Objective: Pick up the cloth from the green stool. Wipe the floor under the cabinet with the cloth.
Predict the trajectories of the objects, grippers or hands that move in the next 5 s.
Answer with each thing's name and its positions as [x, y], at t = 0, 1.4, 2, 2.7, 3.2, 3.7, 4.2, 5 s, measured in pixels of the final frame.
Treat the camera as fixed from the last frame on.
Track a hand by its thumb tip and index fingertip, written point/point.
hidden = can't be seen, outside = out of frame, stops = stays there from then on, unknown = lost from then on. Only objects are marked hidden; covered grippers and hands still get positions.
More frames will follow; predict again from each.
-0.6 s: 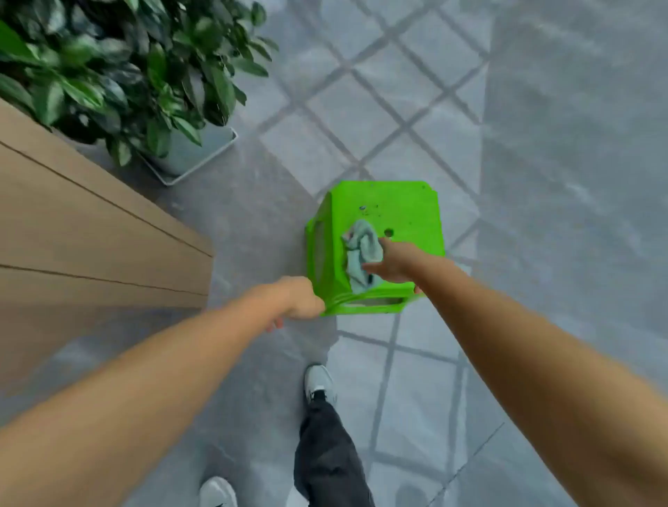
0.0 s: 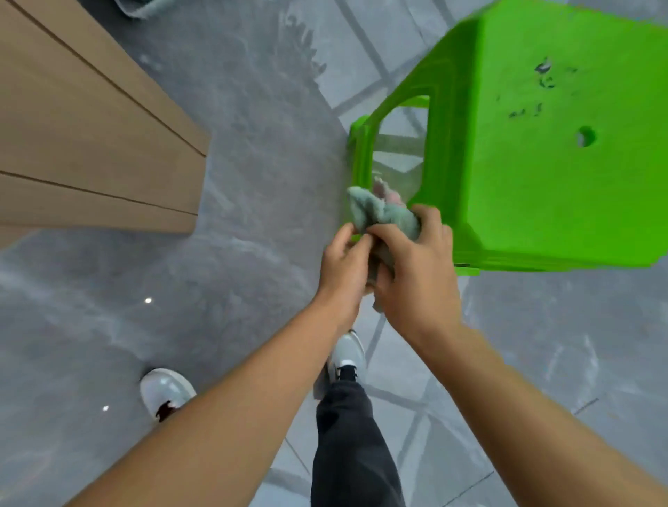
green and pink cloth: [382, 217] [204, 274] [208, 244] [204, 247] [206, 225] [85, 253] [163, 265] outside
left hand: [375, 240]/[380, 229] [221, 276]/[165, 281] [214, 275]/[164, 281] [224, 279]/[162, 283] [184, 296]/[144, 299] [165, 310]/[129, 318] stops
right hand: [379, 257]/[371, 232] [216, 273]/[196, 262] [219, 260]/[201, 250] [210, 266]/[201, 245] [213, 255]/[198, 219] [92, 279]/[68, 250] [181, 287]/[158, 270] [10, 322]/outside

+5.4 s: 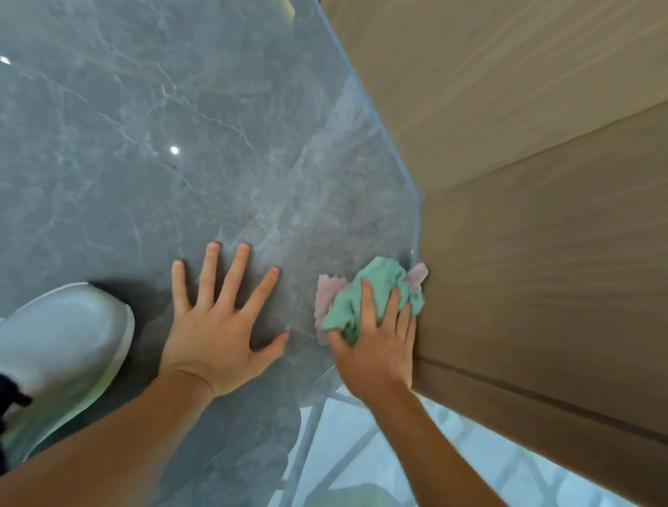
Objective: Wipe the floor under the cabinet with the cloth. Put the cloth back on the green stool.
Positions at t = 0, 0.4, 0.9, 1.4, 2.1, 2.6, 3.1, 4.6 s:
green and pink cloth: [371, 296] [335, 98] [377, 197] [334, 81] [367, 294] [360, 395] [472, 450] hidden
right hand: [327, 327]/[366, 281] [292, 105]/[327, 78] [341, 186]/[386, 176] [280, 49]/[329, 54] [335, 321]/[365, 282] [358, 433]/[362, 388] [431, 434]/[455, 418] unknown

